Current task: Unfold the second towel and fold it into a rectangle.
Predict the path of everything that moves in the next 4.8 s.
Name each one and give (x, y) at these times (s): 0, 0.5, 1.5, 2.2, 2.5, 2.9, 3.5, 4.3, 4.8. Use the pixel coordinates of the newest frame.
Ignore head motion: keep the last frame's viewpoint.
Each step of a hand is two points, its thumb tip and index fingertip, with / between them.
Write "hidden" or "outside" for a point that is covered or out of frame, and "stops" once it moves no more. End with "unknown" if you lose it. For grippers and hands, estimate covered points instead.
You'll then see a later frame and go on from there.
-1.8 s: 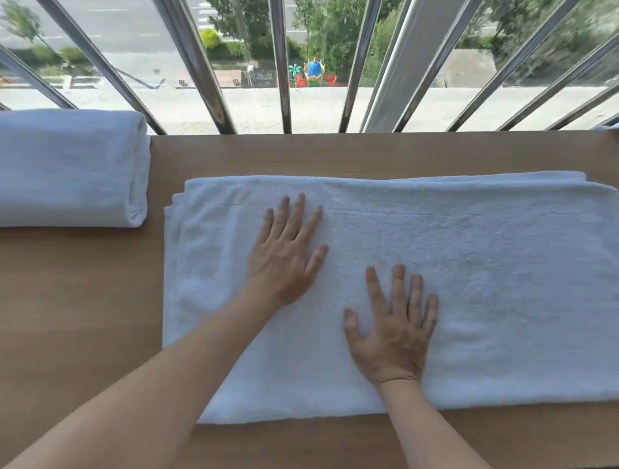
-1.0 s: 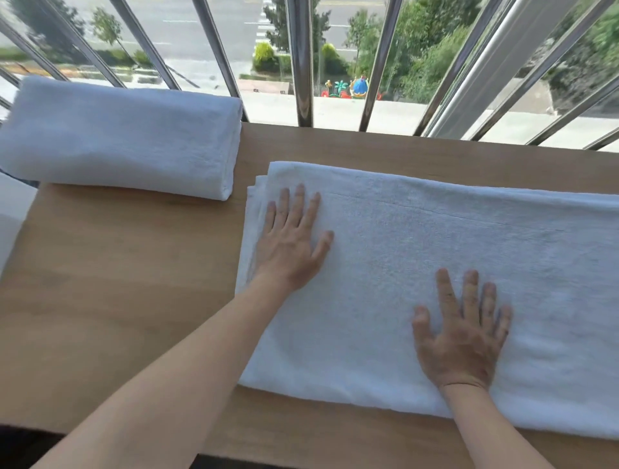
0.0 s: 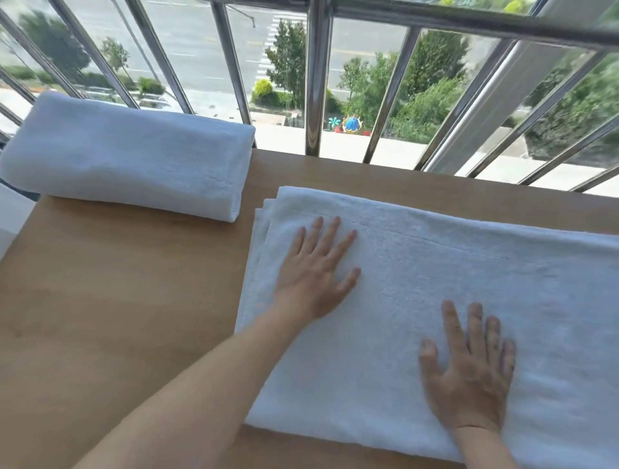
left hand: (354, 268)/(349, 228) (336, 284)/(323, 243) (263, 243)/(259, 260) (272, 334)/(257, 351) (256, 377)/(250, 378) (251, 324)/(223, 372) (257, 239)/(249, 254) (373, 300)/(371, 261) (366, 273)/(353, 235)

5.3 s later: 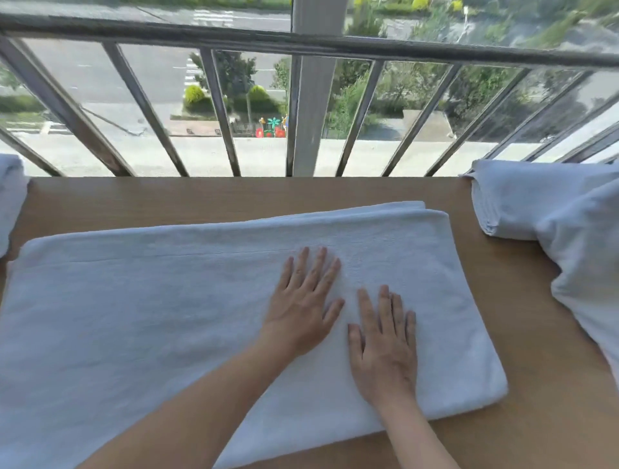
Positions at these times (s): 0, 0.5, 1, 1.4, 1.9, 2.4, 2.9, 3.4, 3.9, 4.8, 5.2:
white towel with embossed letters: (247, 324) (247, 324) (286, 316) (296, 316) (312, 324) (284, 320) (238, 330) outside (74, 353) (134, 332) (134, 332)
left hand: (338, 298)/(333, 258) (437, 227)/(422, 198) (437, 217)/(426, 217) (437, 214)/(428, 206) (471, 224)/(420, 229) (435, 212)/(410, 204) (299, 181)/(292, 176) (2, 171)/outside (20, 247)/(20, 237) (50, 336)/(37, 304) (61, 328)/(40, 341)
right hand: (356, 325)/(364, 292) (465, 337)/(479, 333) (473, 342)/(476, 339) (480, 340)/(477, 354) (470, 344)/(461, 350) (392, 339)/(400, 345) (257, 373)/(285, 373) outside outside (118, 349)/(123, 324) (124, 312)/(138, 291)

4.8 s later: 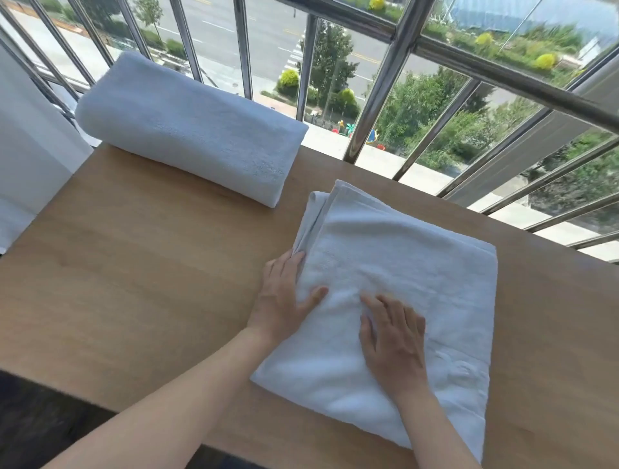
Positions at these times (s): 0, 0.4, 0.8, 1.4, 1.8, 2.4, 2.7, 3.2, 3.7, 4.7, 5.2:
white towel with embossed letters: (392, 314) (392, 314) (405, 309) (406, 311) (396, 316) (395, 319) (398, 316) (398, 314) (419, 309) (422, 304) (422, 304)
left hand: (325, 286)/(300, 251) (333, 282)/(313, 285) (315, 300)/(308, 306) (300, 320)/(293, 324) (284, 325)/(284, 342) (390, 345)/(396, 309) (385, 339)/(392, 297) (400, 354)/(385, 307) (390, 308)/(396, 272) (392, 321)/(392, 279) (392, 321)/(394, 279)
right hand: (368, 318)/(365, 297) (389, 292)/(386, 276) (372, 201)/(368, 185) (362, 193)/(360, 186) (340, 204)/(342, 198) (437, 326)/(437, 299) (431, 333)/(441, 300) (420, 339)/(435, 332) (427, 330)/(430, 329) (448, 267)/(463, 241) (476, 325)/(492, 298)

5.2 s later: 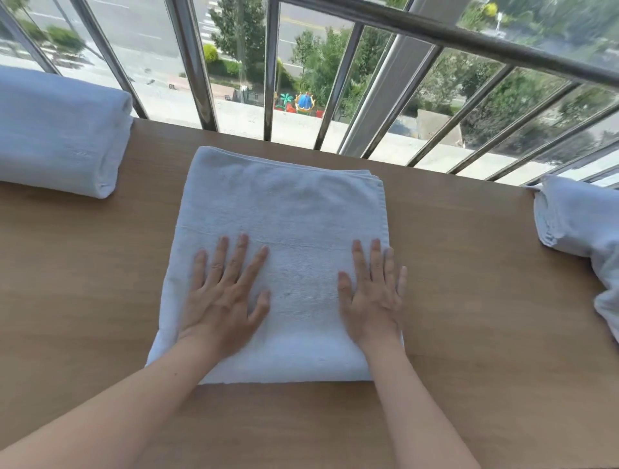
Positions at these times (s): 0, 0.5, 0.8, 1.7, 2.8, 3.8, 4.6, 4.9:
left hand: (262, 290)/(259, 246) (263, 287)/(273, 249) (264, 219)/(270, 180) (307, 192)/(313, 163) (231, 199)/(215, 165) (229, 336)/(228, 286) (173, 384)/(189, 338) (163, 350)/(181, 305)
right hand: (346, 272)/(361, 241) (273, 284)/(298, 252) (264, 291)/(294, 254) (274, 290)/(297, 252) (275, 288)/(298, 254) (284, 340)/(299, 297) (304, 395)/(310, 334) (318, 366)/(312, 325)

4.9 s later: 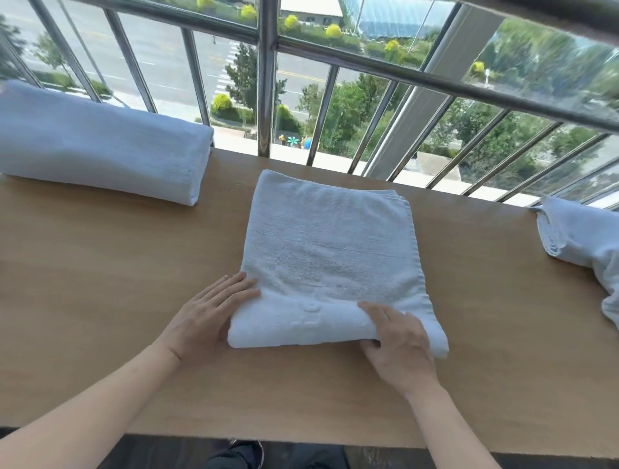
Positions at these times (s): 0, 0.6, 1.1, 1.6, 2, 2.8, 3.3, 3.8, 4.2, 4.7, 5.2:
white towel with embossed letters: (334, 266) (338, 225) (342, 213) (336, 215) (336, 213) (336, 213) (336, 213) (342, 215) (343, 214) (314, 197) (129, 134)
left hand: (242, 323)/(256, 286) (277, 229)/(268, 237) (277, 175)/(266, 211) (279, 177)/(257, 209) (337, 189)/(326, 169) (314, 192)/(313, 163) (315, 195)/(306, 163) (278, 170)/(251, 179) (278, 163)/(269, 182) (231, 128)/(229, 157) outside/(18, 85)
right hand: (368, 341)/(361, 307) (396, 240)/(390, 232) (368, 182)/(371, 177) (354, 172)/(356, 186) (356, 163)/(362, 166) (395, 199)/(402, 184) (382, 197)/(386, 178) (400, 192)/(403, 178) (396, 188)/(419, 184) (379, 166)/(407, 164) (206, 99)/(258, 98)

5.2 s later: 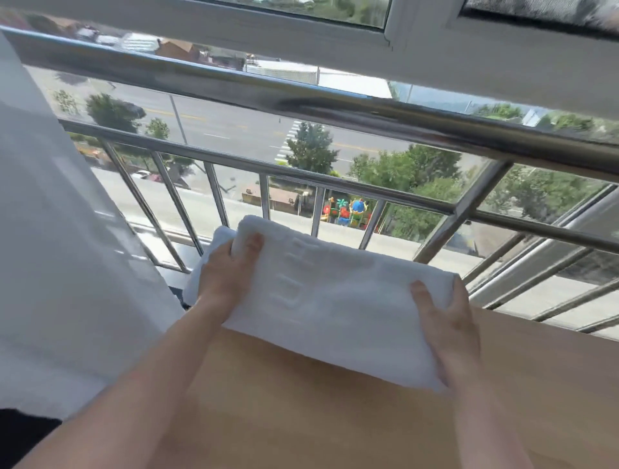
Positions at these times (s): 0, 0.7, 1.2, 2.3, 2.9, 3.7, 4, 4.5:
white towel with embossed letters: (339, 302) (294, 277) (288, 268) (287, 273) stops
left hand: (254, 231)/(249, 252) (232, 212)/(227, 229) (226, 204)/(224, 226) (225, 220)/(205, 215) (278, 246)/(284, 224) (279, 248)/(283, 222) (265, 250)/(262, 217) (288, 265)/(286, 235)
right hand: (421, 280)/(457, 270) (356, 254)/(386, 254) (364, 249)/(389, 253) (358, 254)/(389, 251) (285, 250)/(296, 230) (290, 251)/(305, 229) (324, 261)/(340, 242) (330, 272)/(346, 254)

